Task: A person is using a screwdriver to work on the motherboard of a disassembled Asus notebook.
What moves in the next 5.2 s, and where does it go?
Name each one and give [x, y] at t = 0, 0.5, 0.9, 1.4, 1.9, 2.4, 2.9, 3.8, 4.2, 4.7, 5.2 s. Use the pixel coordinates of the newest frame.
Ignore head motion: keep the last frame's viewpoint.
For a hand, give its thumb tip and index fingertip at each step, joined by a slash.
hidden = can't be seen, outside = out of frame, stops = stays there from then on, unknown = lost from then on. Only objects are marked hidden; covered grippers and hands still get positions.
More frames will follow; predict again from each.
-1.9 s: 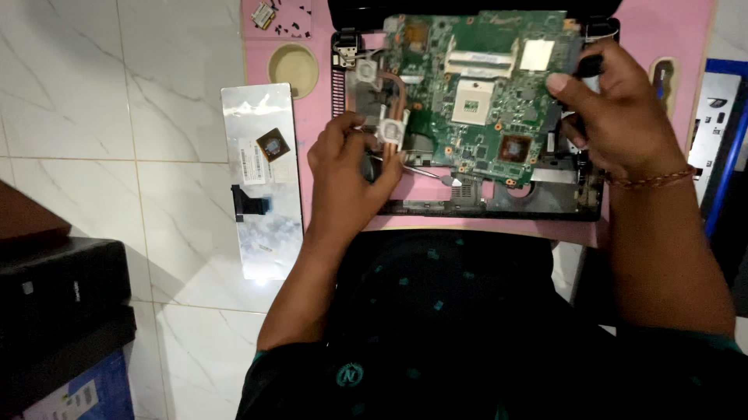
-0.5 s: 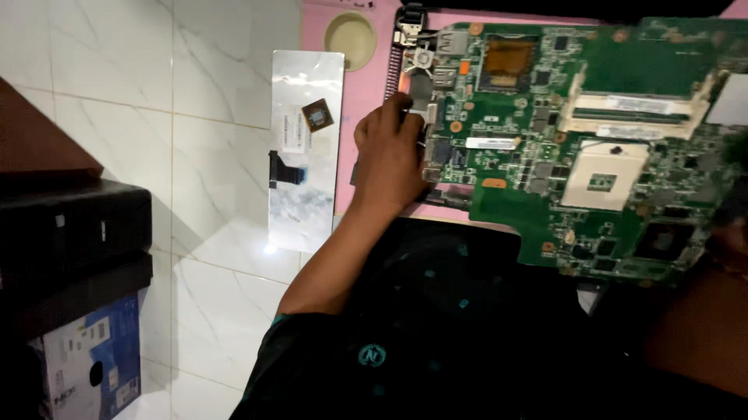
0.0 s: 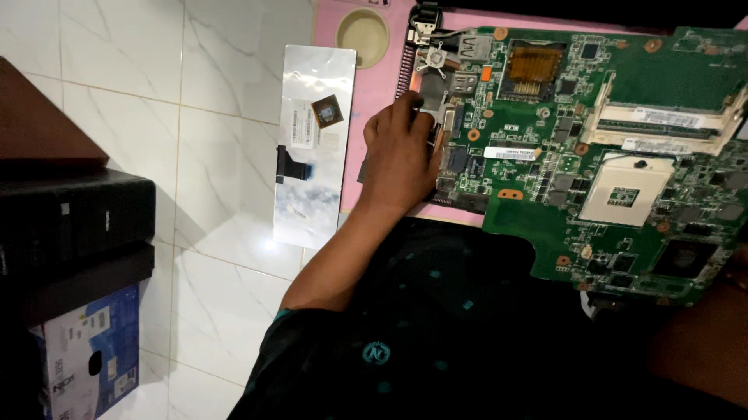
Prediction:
green laptop motherboard: hidden [600, 150] [568, 136] [572, 137] [548, 140] [544, 127] [552, 101] [548, 180] [560, 159] [566, 143] [581, 175]
black and grey screwdriver: hidden hidden outside outside [716, 128] [711, 126] [736, 140] [687, 213] [746, 234] [639, 201] outside
copper heatsink with fan: [430, 103] [434, 87] hidden hidden hidden [476, 110] stops
silver coin cell battery: hidden hidden hidden hidden hidden hidden hidden [454, 194] [461, 191] [486, 189] [570, 277]
left hand: [444, 143]/[429, 131] [439, 174]/[431, 127] [436, 151]/[437, 113] [438, 153]/[435, 110] [443, 155]/[432, 115] [440, 149]/[435, 128] [445, 139]/[428, 150] [428, 158]/[436, 152] [432, 168]/[432, 160] [451, 184]/[451, 175] [430, 173]/[439, 158]

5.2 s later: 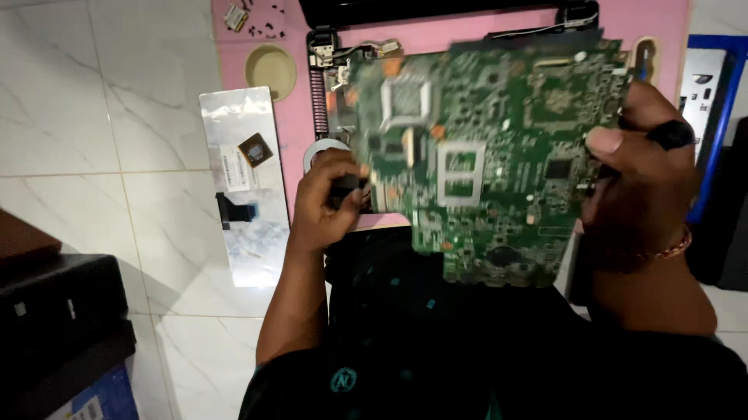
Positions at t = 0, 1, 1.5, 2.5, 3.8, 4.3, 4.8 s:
green laptop motherboard: [489, 157] [460, 159] [435, 149] [439, 147] [410, 131] [410, 139] [409, 141]
black and grey screwdriver: [654, 142] [622, 118] [570, 114] [570, 106] [539, 147] stops
silver coin cell battery: [504, 257] [508, 248] [472, 232] [463, 230] [420, 215] [424, 224] [422, 227]
left hand: [355, 188]/[360, 171] [361, 227]/[368, 198] [367, 222]/[353, 199] [364, 209]/[350, 194] [328, 180]/[324, 196] [328, 177]/[328, 194] [325, 173]/[323, 193]
right hand: [586, 139]/[601, 106] [562, 111]/[563, 70] [530, 98]/[537, 68] [525, 88]/[551, 115] [492, 141]/[520, 103] [490, 145]/[503, 67] [494, 149]/[496, 73]

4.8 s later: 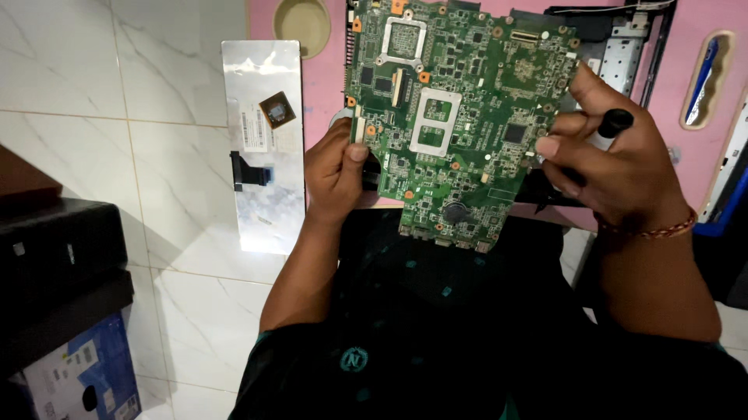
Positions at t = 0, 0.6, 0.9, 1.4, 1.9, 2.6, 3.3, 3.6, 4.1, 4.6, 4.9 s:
green laptop motherboard: [453, 119] [455, 120] [455, 120] [459, 118] [462, 113] [416, 70] [443, 70] [454, 77] [465, 86] stops
black and grey screwdriver: [598, 141] [599, 140] [597, 138] [599, 133] [612, 97] [577, 113] [654, 82] [614, 99] [630, 101] [629, 106] [621, 108]
silver coin cell battery: [455, 213] [455, 213] [457, 211] [463, 211] [491, 203] [493, 128] [527, 78] [538, 84] [546, 90] stops
left hand: [360, 144]/[352, 166] [362, 145]/[360, 163] [362, 146]/[358, 164] [365, 146]/[362, 162] [359, 167]/[383, 128] [356, 138]/[348, 101] [353, 144]/[359, 114] [363, 158]/[334, 143] [366, 158]/[355, 134] [363, 163]/[342, 145] [367, 164]/[338, 141]
right hand: [544, 139]/[560, 54] [541, 136]/[584, 128] [547, 133]/[561, 52] [546, 131]/[582, 49] [564, 94]/[587, 11] [521, 124]/[527, 72] [583, 82]/[582, 11] [546, 75]/[584, 83] [556, 84]/[587, 68] [554, 91]/[592, 92] [552, 91]/[598, 90]

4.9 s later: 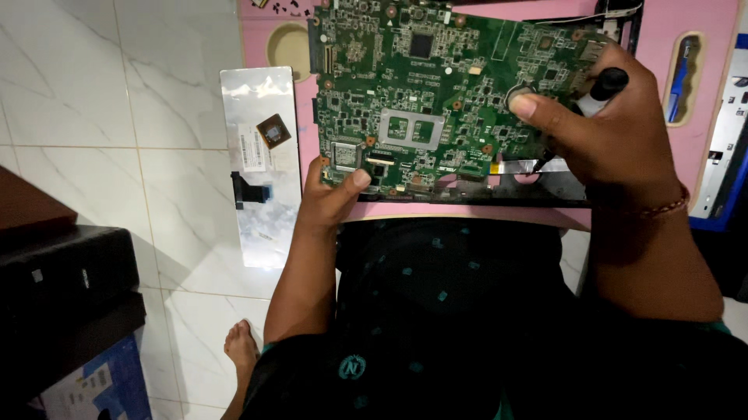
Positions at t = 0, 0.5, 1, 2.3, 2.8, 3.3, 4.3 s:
green laptop motherboard: [441, 99] [442, 98] [442, 98] [427, 85] [425, 83] [421, 85] [427, 82]
black and grey screwdriver: [586, 107] [588, 107] [589, 107] [689, 89] outside outside [724, 56]
silver coin cell battery: [520, 98] [521, 98] [520, 98] [505, 79] stops
left hand: [360, 175]/[332, 155] [364, 170]/[352, 147] [363, 170]/[353, 145] [355, 159]/[323, 146] [355, 157]/[328, 139] [352, 155]/[340, 126] [356, 155]/[331, 136]
right hand: [520, 96]/[563, 92] [523, 94]/[551, 84] [525, 92]/[567, 88] outside/[686, 43] [688, 49]/outside outside [624, 66]/[722, 37]

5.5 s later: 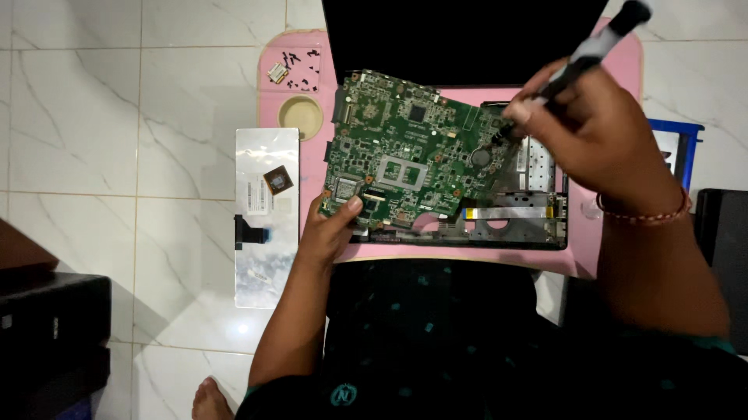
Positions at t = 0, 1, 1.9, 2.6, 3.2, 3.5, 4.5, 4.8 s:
black and grey screwdriver: [573, 70] [554, 70] [598, 70] [495, 179] [511, 166] [524, 175] [481, 192] [476, 196]
right hand: [521, 111]/[524, 94] [517, 100]/[517, 95] [567, 85]/[567, 78] [520, 171]/[479, 148] [522, 167]/[492, 152] [509, 171]/[510, 156] [499, 208]/[484, 157] [497, 211]/[480, 149]

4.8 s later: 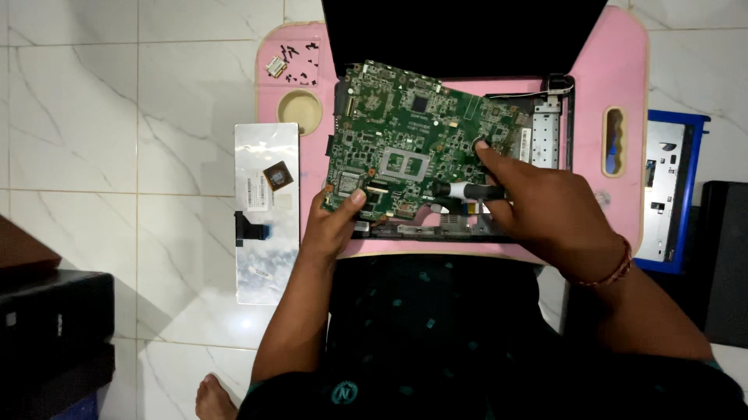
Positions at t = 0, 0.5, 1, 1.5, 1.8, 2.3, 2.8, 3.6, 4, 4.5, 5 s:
green laptop motherboard: [418, 142] [414, 140] [415, 140] [414, 137] [412, 137] [411, 136] [411, 136] [428, 143] [452, 157] stops
black and grey screwdriver: [477, 191] [519, 167] [556, 131] [555, 129] [553, 132] [550, 133] [548, 133] [539, 129] [567, 122] [573, 122] [573, 118]
silver coin cell battery: [482, 146] [501, 145] [523, 145] [523, 145] [523, 148] [522, 150] [520, 150] [526, 148] hidden hidden hidden
left hand: [358, 197]/[334, 183] [355, 196]/[332, 183] [356, 194]/[353, 172] [356, 194]/[359, 171] [355, 194]/[357, 170] [355, 193]/[355, 171] [355, 193]/[355, 169] [365, 200]/[351, 181] [371, 203]/[381, 203] [383, 198]/[370, 211] [379, 192]/[374, 204]
right hand: [499, 206]/[481, 143] [518, 187]/[509, 156] [526, 148]/[536, 139] [526, 149]/[544, 146] [526, 150]/[546, 149] [523, 153]/[550, 157] [523, 154]/[552, 157] [519, 158]/[529, 163] [540, 148]/[548, 152] [547, 150]/[553, 150] [544, 148]/[552, 147]

